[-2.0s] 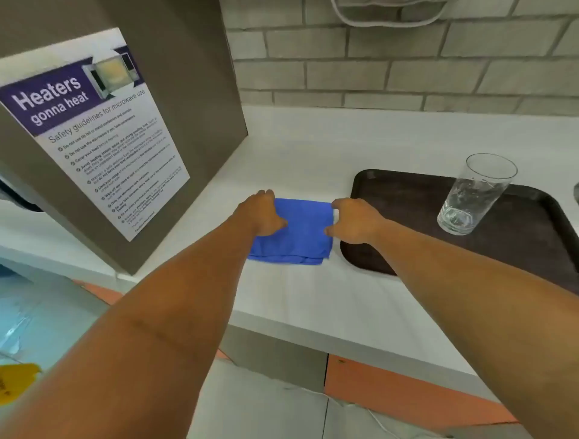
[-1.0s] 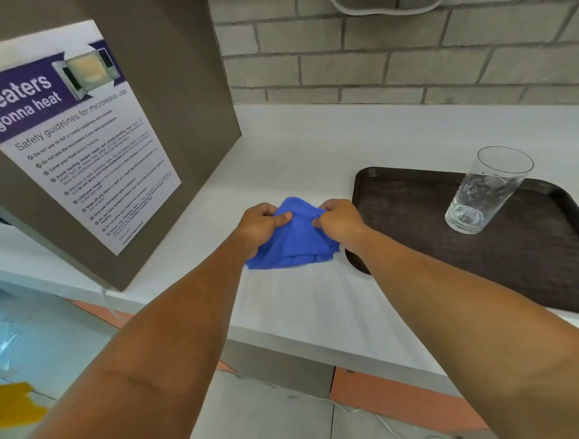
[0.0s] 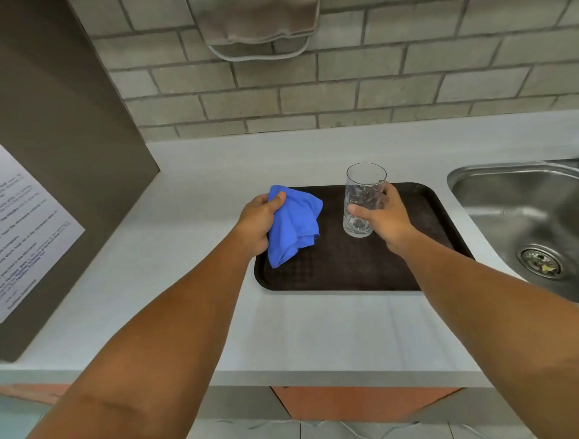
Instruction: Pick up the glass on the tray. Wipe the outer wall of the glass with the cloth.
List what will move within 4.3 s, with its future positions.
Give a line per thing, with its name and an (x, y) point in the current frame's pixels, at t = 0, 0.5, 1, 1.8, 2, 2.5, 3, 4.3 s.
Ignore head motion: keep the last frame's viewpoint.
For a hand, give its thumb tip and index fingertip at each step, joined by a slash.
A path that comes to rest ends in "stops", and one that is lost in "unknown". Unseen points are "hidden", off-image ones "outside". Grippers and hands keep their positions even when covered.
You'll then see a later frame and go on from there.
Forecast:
blue cloth: (291, 223) (297, 217) (296, 200) (321, 149) (324, 149) (312, 178) (333, 162) (338, 154)
clear drinking glass: (363, 200) (364, 200) (354, 181) (349, 155) (351, 156) (351, 160) (370, 153) (371, 145)
left hand: (283, 193)/(284, 198) (291, 187)/(290, 192) (282, 168)/(284, 174) (339, 130)/(333, 113) (347, 125)/(320, 105) (309, 125)/(309, 134) (326, 102)/(332, 134) (323, 99)/(340, 118)
right hand: (348, 210)/(370, 185) (346, 208)/(367, 189) (345, 180)/(361, 170) (350, 138)/(339, 150) (355, 129)/(336, 151) (360, 123)/(334, 156) (378, 113)/(343, 150) (373, 104)/(365, 136)

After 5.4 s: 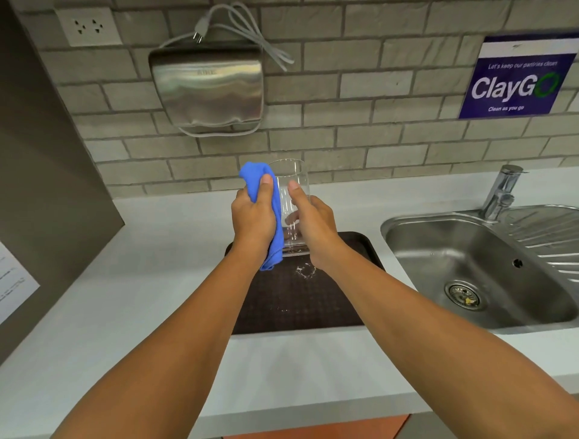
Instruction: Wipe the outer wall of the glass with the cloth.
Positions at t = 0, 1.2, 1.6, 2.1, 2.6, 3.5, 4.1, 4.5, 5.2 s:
blue cloth: (269, 210) (277, 214) (272, 228) (269, 231) (274, 226) (266, 237) (274, 230) (267, 236) (266, 232)
clear drinking glass: (291, 207) (299, 212) (293, 218) (291, 217) (294, 218) (292, 219) (294, 227) stops
left hand: (264, 175)/(271, 193) (275, 182)/(280, 196) (262, 186)/(272, 201) (258, 190)/(275, 205) (261, 188)/(275, 201) (259, 191)/(271, 212) (269, 194)/(273, 212) (261, 190)/(268, 216) (259, 188)/(271, 209)
right hand: (292, 181)/(287, 201) (288, 187)/(289, 207) (291, 192)/(279, 214) (288, 190)/(275, 214) (287, 194)/(288, 212) (302, 194)/(277, 218) (283, 208)/(288, 219) (299, 200)/(274, 221) (299, 201)/(284, 222)

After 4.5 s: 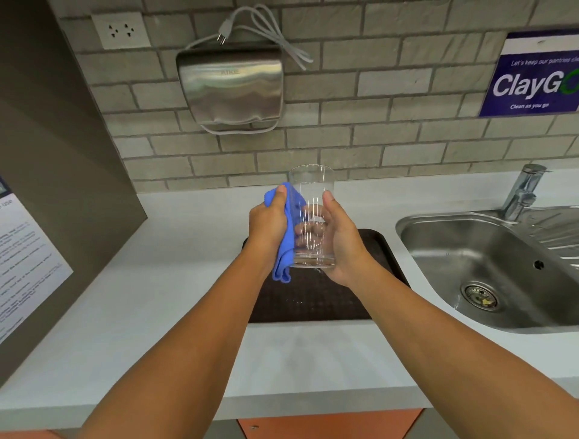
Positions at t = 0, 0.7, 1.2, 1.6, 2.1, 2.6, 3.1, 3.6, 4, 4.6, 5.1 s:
blue cloth: (287, 228) (285, 224) (292, 216) (283, 235) (287, 221) (283, 223) (285, 232) (288, 220) (293, 218) (285, 229) (285, 228)
left hand: (281, 184)/(288, 208) (280, 181)/(291, 202) (292, 179)/(296, 196) (271, 191)/(283, 209) (281, 181)/(288, 200) (279, 182)/(287, 199) (270, 192)/(284, 207) (284, 182)/(291, 199) (295, 186)/(297, 195) (270, 189)/(284, 205) (274, 188)/(285, 206)
right hand: (319, 193)/(294, 213) (318, 194)/(303, 215) (299, 198)/(305, 214) (299, 202)/(292, 222) (304, 194)/(297, 214) (306, 194)/(294, 216) (313, 195)/(300, 216) (305, 195)/(299, 213) (309, 193)/(298, 212) (315, 190)/(308, 211) (301, 198)/(293, 219)

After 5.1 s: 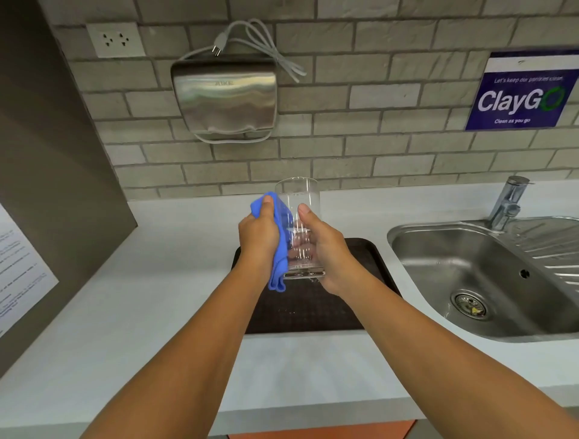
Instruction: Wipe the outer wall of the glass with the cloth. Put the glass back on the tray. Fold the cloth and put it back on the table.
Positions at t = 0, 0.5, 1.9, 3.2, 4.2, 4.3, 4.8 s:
blue cloth: (278, 238) (282, 235) (275, 261) (239, 278) (233, 277) (232, 278) (221, 287)
clear drinking glass: (300, 228) (303, 226) (301, 233) (307, 261) stops
left hand: (267, 198)/(278, 216) (271, 196)/(284, 209) (279, 217)/(284, 238) (232, 253)/(234, 252) (233, 261)/(246, 252) (229, 265)/(247, 254) (214, 276)/(235, 260)
right hand: (294, 209)/(286, 229) (297, 205)/(290, 226) (303, 214)/(286, 235) (290, 275)/(312, 252) (253, 254)/(251, 227) (240, 264)/(241, 228) (223, 274)/(220, 258)

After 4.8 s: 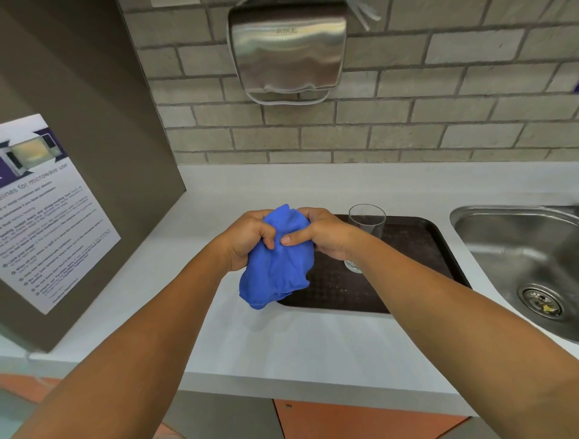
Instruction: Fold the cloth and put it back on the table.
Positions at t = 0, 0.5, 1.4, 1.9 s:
blue cloth: (278, 258) (250, 263) (227, 278) (230, 280)
left hand: (273, 246)/(293, 231) (230, 261)/(224, 245) (198, 253)/(190, 245) (220, 261)/(210, 241)
right hand: (281, 245)/(276, 227) (259, 256)/(263, 242) (253, 252)/(259, 252) (234, 288)/(244, 248)

